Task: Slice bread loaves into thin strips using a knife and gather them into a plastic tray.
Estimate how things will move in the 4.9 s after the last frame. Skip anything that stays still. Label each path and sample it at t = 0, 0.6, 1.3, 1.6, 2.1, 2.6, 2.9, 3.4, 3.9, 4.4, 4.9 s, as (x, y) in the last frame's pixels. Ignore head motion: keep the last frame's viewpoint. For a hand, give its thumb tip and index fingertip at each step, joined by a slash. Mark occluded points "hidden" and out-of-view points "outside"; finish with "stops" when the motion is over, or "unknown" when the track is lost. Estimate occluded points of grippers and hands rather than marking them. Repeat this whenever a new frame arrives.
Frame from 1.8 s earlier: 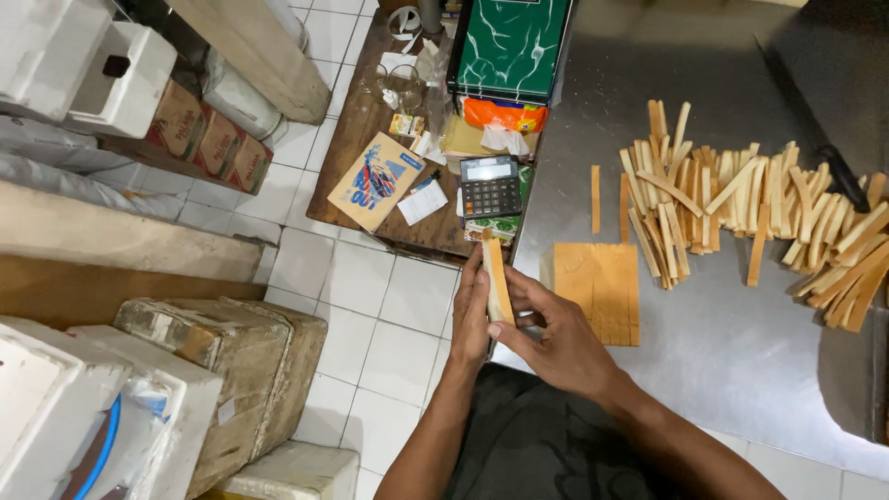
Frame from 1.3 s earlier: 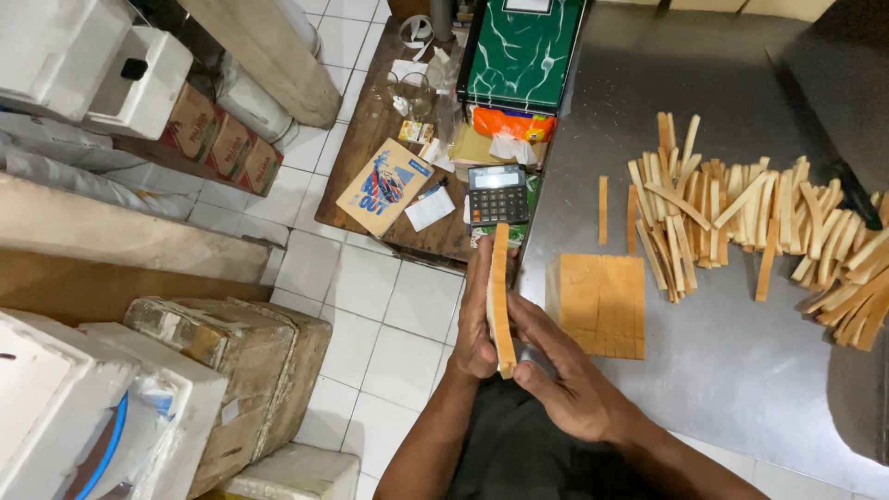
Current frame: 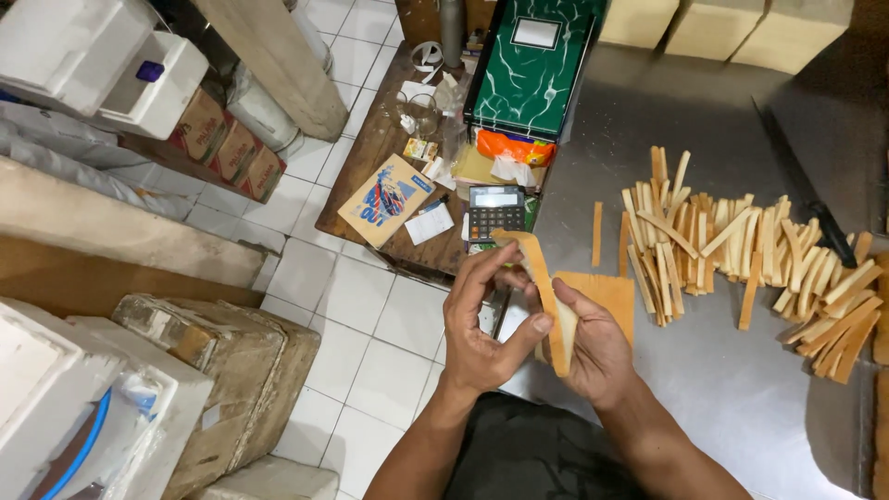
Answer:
single white bread slice: (547, 299) (529, 293) (488, 326) (504, 323) (521, 326) (518, 324) (515, 319) (514, 316) (509, 316) hidden hidden
stack of sliced bread: (603, 300) (603, 300) (603, 300) (603, 300) (597, 304) (591, 301) (594, 293) (612, 295) (601, 297) (605, 307) (714, 306)
thin brown crust strip: (597, 233) (597, 233) (597, 233) (597, 233) (597, 233) (597, 233) (597, 233) (597, 233) (610, 193) stops
thin brown crust strip: (624, 243) (624, 243) (624, 243) (624, 243) (624, 243) (624, 243) (624, 243) (625, 221) hidden hidden hidden
left hand: (549, 316)/(512, 245) (498, 293)/(483, 256) (481, 298)/(498, 278) (519, 304)/(511, 275) (537, 301)/(522, 282) (530, 289)/(514, 275) (536, 289)/(510, 273) (542, 300)/(509, 276) (534, 304)/(503, 282) (566, 341)/(507, 284) (620, 406)/(569, 314)
right hand: (565, 282)/(523, 278) (569, 284)/(539, 258) (485, 390)/(499, 300) (602, 338)/(626, 294) (590, 331)/(596, 306) (583, 333)/(590, 306) (580, 325)/(588, 300) (588, 291)/(577, 260) (604, 250)/(606, 220) (573, 338)/(547, 333) (634, 363)/(624, 344)

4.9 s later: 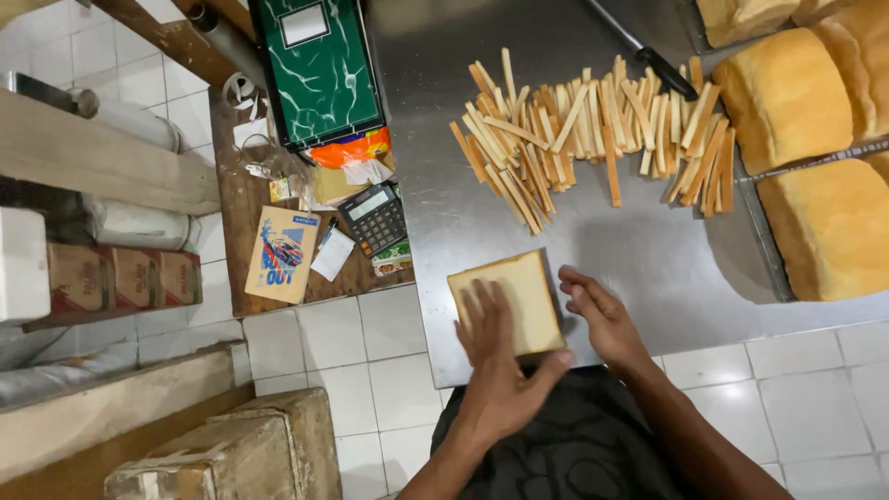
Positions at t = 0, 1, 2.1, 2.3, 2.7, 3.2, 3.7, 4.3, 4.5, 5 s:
stack of sliced bread: (508, 306) (521, 311) (509, 294) (508, 296) (508, 300) (505, 293) (499, 294) (539, 298) stops
long black-handled knife: (632, 42) (632, 42) (632, 42) (632, 42) (632, 42) (606, 52) (611, 215) (569, 328) (579, 326) (568, 329)
left hand: (563, 354)/(483, 288) (464, 290)/(455, 263) (481, 296)/(455, 278) (479, 298)/(454, 281) (478, 306)/(452, 286) (535, 301)/(502, 252) (534, 301)/(510, 244) (544, 328)/(527, 239) (538, 338)/(528, 234) (543, 319)/(518, 235)
right hand: (576, 290)/(563, 273) (585, 300)/(570, 273) (537, 270)/(519, 270) (536, 271)/(519, 265) (535, 263)/(527, 245) (634, 88)/(642, 73) (628, 291)/(628, 268) (575, 401)/(577, 363) (586, 395)/(587, 358) (578, 401)/(577, 360)

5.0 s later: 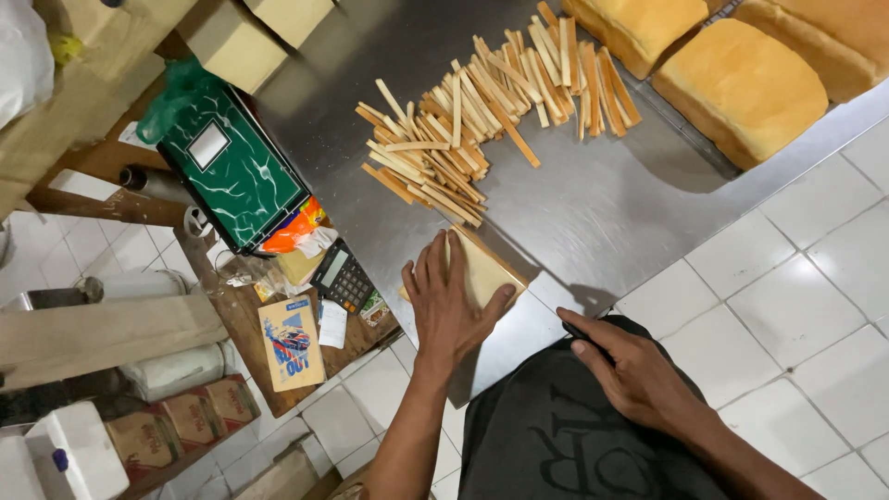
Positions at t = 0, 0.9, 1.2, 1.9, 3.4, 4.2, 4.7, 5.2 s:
long black-handled knife: (531, 290) (521, 286) (525, 289) (516, 276) (517, 274) (530, 279) stops
right hand: (579, 349)/(563, 312) (574, 361)/(560, 317) (577, 366)/(567, 325) (562, 348)/(552, 314) (559, 344)/(547, 310) (572, 348)/(555, 311) stops

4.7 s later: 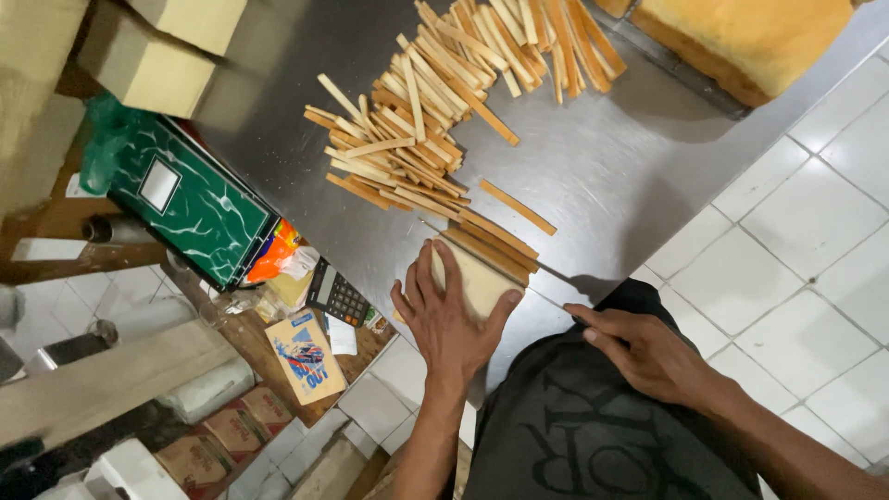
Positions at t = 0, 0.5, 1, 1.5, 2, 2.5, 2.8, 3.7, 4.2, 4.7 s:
stack of sliced bread: (467, 286) (467, 286) (468, 285) (469, 286) (471, 285) (472, 282) (468, 286) (473, 286) (464, 296) (441, 318)
long black-handled knife: (521, 282) (517, 282) (522, 281) (524, 283) (528, 285) (530, 280) (501, 263) (554, 286) (553, 197) (542, 211)
bunch of crust strips: (495, 243) (495, 243) (495, 243) (495, 243) (495, 243) (495, 243) (495, 243) (495, 243) (511, 180) (491, 183)
left hand: (519, 294)/(438, 240) (520, 295)/(442, 241) (522, 295)/(444, 241) (520, 294)/(442, 240) (518, 293)/(442, 241) (519, 292)/(442, 240) (517, 292)/(440, 240) (519, 294)/(441, 243) (486, 329)/(399, 323) (461, 342)/(485, 315)
right hand: (584, 333)/(560, 299) (580, 330)/(557, 294) (584, 331)/(560, 295) (584, 328)/(563, 297) (585, 331)/(564, 299) (586, 329)/(565, 298) (561, 310)/(545, 285) (634, 344)/(616, 312) (611, 220)/(586, 200) (402, 261)/(396, 249)

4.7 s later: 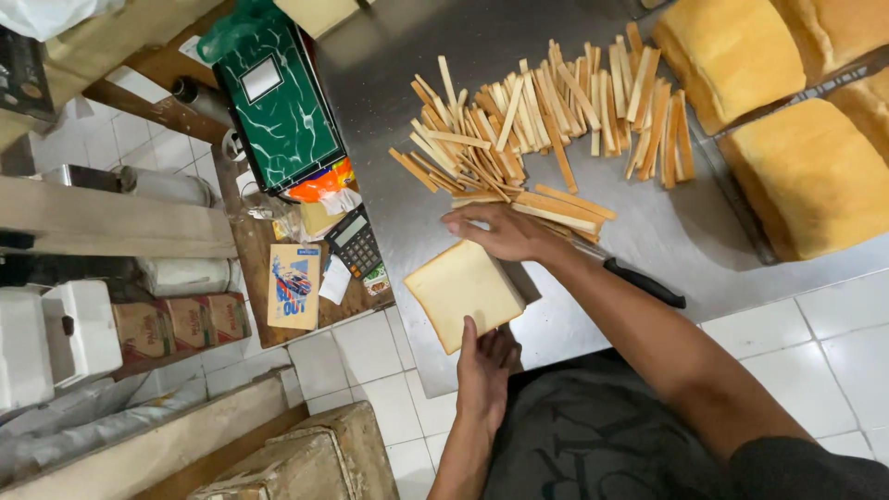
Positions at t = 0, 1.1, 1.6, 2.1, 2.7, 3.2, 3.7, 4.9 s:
stack of sliced bread: (464, 293) (452, 282) (460, 276) (459, 277) (464, 276) (468, 270) (472, 267) (484, 264)
long black-handled knife: (594, 254) (594, 254) (605, 251) (562, 280) (518, 294) (517, 290) (520, 289) (512, 279)
left hand: (465, 325)/(491, 318) (427, 288)/(431, 270) (484, 294)/(442, 245) (503, 282)/(462, 232) (490, 273)/(466, 236) (494, 271)/(470, 233) (497, 270)/(472, 232) (501, 268)/(474, 225)
right hand: (458, 230)/(454, 220) (490, 274)/(496, 247) (624, 282)/(639, 254) (600, 355)/(600, 325) (565, 372)/(556, 331) (562, 375)/(556, 326) (565, 373)/(559, 326) (555, 358)/(548, 311)

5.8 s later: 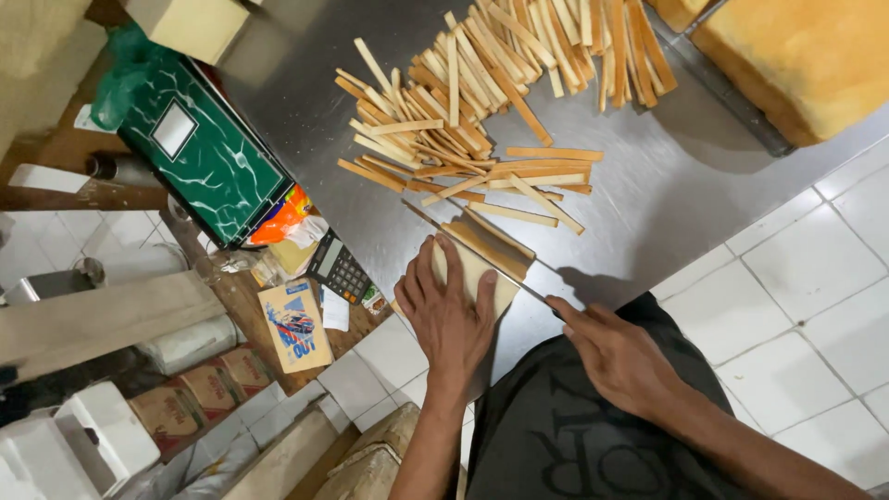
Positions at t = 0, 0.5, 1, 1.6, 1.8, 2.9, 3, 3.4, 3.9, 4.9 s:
long black-handled knife: (500, 269) (502, 268) (500, 263) (495, 259) (527, 284) (513, 269) (494, 255) (522, 274) (502, 261) (496, 254)
left hand: (490, 271)/(444, 234) (493, 272)/(445, 235) (498, 275)/(444, 237) (498, 276)/(444, 237) (502, 277)/(448, 237) (507, 279)/(450, 238) stops
right hand: (569, 332)/(547, 291) (571, 328)/(548, 288) (567, 323)/(549, 285) (563, 318)/(543, 281) (588, 335)/(567, 296) (575, 319)/(556, 284) (560, 309)/(540, 276) (590, 325)/(568, 288) (573, 313)/(550, 276) (567, 305)/(546, 273)

